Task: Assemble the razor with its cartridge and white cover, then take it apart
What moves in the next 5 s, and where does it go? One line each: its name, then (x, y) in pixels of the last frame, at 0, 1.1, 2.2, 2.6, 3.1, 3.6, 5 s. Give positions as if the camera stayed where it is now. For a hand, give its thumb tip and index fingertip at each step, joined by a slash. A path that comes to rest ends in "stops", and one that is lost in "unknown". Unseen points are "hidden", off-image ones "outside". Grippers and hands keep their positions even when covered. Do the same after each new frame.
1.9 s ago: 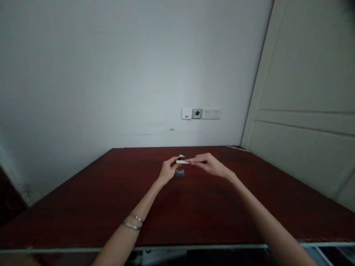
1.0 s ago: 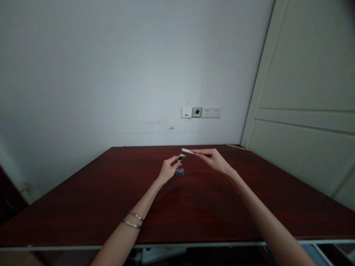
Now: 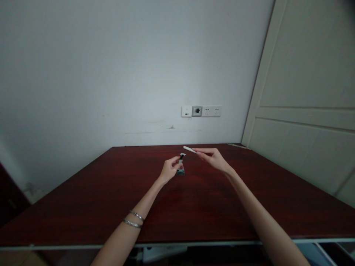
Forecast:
white toothbrush: (197, 153) (194, 155) (194, 156) (191, 160) (191, 160) (187, 167) (187, 162)
right hand: (197, 156)/(191, 152) (195, 157)/(190, 150) (195, 158)/(189, 151) (192, 162)/(185, 154) (192, 162)/(185, 155) (188, 166)/(182, 158) (188, 164)/(182, 157)

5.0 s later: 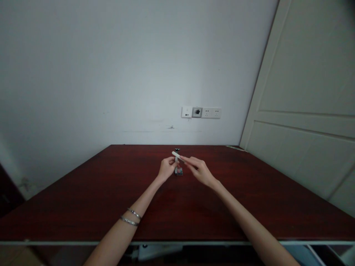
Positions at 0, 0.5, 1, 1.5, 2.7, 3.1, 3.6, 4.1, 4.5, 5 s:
black and silver razor handle: (176, 160) (176, 162) (177, 162) (176, 159) (171, 155) (172, 156) (173, 156) (174, 158) stops
white toothbrush: (186, 163) (191, 151) (192, 150) (192, 150) (196, 170) (194, 178) stops
left hand: (180, 162)/(179, 162) (180, 161)/(179, 164) (181, 161)/(179, 164) (179, 161)/(179, 159) (175, 156)/(174, 154) (176, 158)/(175, 155) (177, 158)/(176, 155) (178, 160)/(177, 157) (179, 161)/(178, 159) (179, 162)/(178, 160)
right hand: (187, 165)/(181, 157) (191, 151)/(187, 147) (191, 151)/(186, 146) (193, 152)/(188, 148) (197, 171)/(193, 169) (196, 179)/(190, 179) (198, 180)/(190, 181) (190, 166)/(185, 165) (180, 170)/(177, 171) (179, 170)/(177, 171)

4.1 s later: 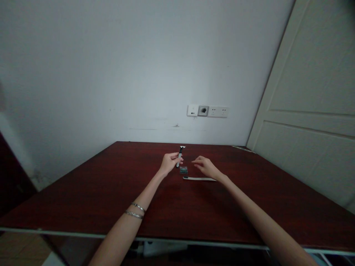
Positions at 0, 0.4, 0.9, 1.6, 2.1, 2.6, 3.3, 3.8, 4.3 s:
teal razor cartridge: hidden hidden hidden hidden (186, 160) (185, 159) (184, 158) (190, 149) (186, 149)
left hand: (184, 158)/(183, 156) (185, 160)/(183, 158) (185, 161)/(184, 159) (184, 161)/(183, 159) (184, 159)/(182, 157) (184, 159)/(183, 156) (182, 157)/(181, 155) (184, 161)/(179, 159) (185, 164)/(183, 163)
right hand: (196, 165)/(190, 164) (184, 169)/(182, 170) (184, 169)/(182, 170) (184, 169)/(183, 170) (188, 160)/(187, 161) (186, 159)/(184, 159) (189, 161)/(185, 159) (194, 147)/(192, 148) (189, 148)/(187, 149)

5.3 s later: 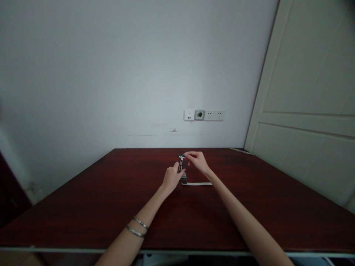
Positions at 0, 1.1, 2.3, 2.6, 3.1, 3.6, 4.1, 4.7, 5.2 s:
black and silver razor handle: (180, 165) (180, 165) (179, 165) (173, 164) (176, 164) (191, 169) (192, 172) (192, 174) (193, 175)
teal razor cartridge: (182, 156) (181, 157) (181, 157) (172, 154) (176, 154) (189, 160) (190, 165) (188, 166) hidden
teal razor cartridge: hidden hidden hidden hidden hidden (169, 172) (168, 171) (168, 169) (182, 168)
left hand: (184, 170)/(181, 168) (182, 168)/(180, 168) (184, 168)/(181, 167) (177, 161)/(178, 162) (181, 161)/(182, 164) (168, 169)/(167, 170) (168, 173)/(166, 176) (167, 171)/(168, 172) (179, 170)/(179, 170)
right hand: (185, 154)/(183, 156) (184, 157)/(183, 160) (186, 156)/(184, 155) (183, 164)/(184, 170) (176, 173)/(180, 179) (191, 174)/(194, 177) (192, 177)/(194, 177) (190, 174)/(197, 178) (189, 165)/(189, 167)

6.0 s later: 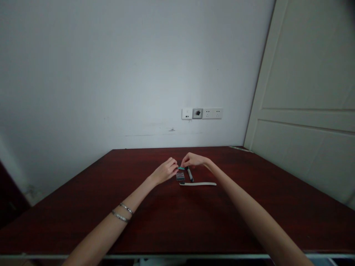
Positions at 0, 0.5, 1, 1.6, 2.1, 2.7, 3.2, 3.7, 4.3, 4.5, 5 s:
black and silver razor handle: (190, 174) (190, 174) (190, 174) (190, 174) (190, 174) (190, 174) (189, 174) (188, 170) (215, 160) (227, 163) (227, 164)
clear cartridge tray: (180, 176) (180, 176) (180, 176) (180, 176) (180, 176) (180, 176) (180, 176) (178, 170) (196, 163) (211, 163) (220, 167)
teal razor cartridge: hidden hidden hidden hidden hidden (185, 164) (185, 165) (186, 165) (211, 154) (223, 158) (223, 159)
left hand: (178, 170)/(179, 170) (177, 180)/(175, 160) (178, 181)/(177, 160) (179, 181)/(176, 160) (178, 181)/(177, 161) (178, 182)/(176, 162) (179, 180)/(179, 163) (177, 174)/(177, 160) (196, 167)/(194, 153) (211, 167)/(207, 153) (221, 171)/(216, 156)
right hand: (183, 167)/(182, 169) (184, 170)/(182, 172) (184, 173)/(181, 176) (184, 174)/(182, 176) (181, 171)/(180, 173) (195, 172)/(194, 174) (191, 171)/(193, 173) (190, 173)/(190, 172) (217, 162)/(216, 164) (228, 167)/(227, 168) unknown

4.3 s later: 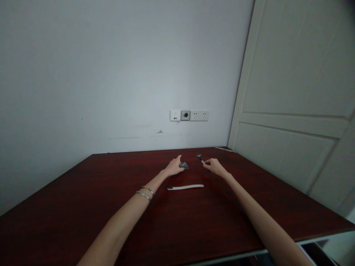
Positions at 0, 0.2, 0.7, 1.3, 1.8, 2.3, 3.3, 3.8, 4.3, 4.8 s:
black and silver razor handle: (202, 162) (213, 165) (213, 166) (213, 167) (216, 171) stops
white toothbrush: (186, 187) (186, 187) (186, 187) (186, 187) (186, 187) (185, 188) (224, 169) (224, 170) stops
clear cartridge tray: (184, 166) (198, 165) (207, 168) stops
teal razor cartridge: (199, 156) (209, 159) (209, 161) stops
left hand: (184, 169)/(182, 155) (198, 169)/(195, 155) (208, 172)/(203, 158) (205, 172)/(201, 157) (165, 164)/(166, 162) (152, 168)/(157, 167) (154, 170)/(159, 171) (154, 170)/(159, 172) (155, 172)/(159, 172) (155, 173)/(159, 169)
right hand: (204, 164)/(204, 166) (214, 168)/(214, 169) unknown

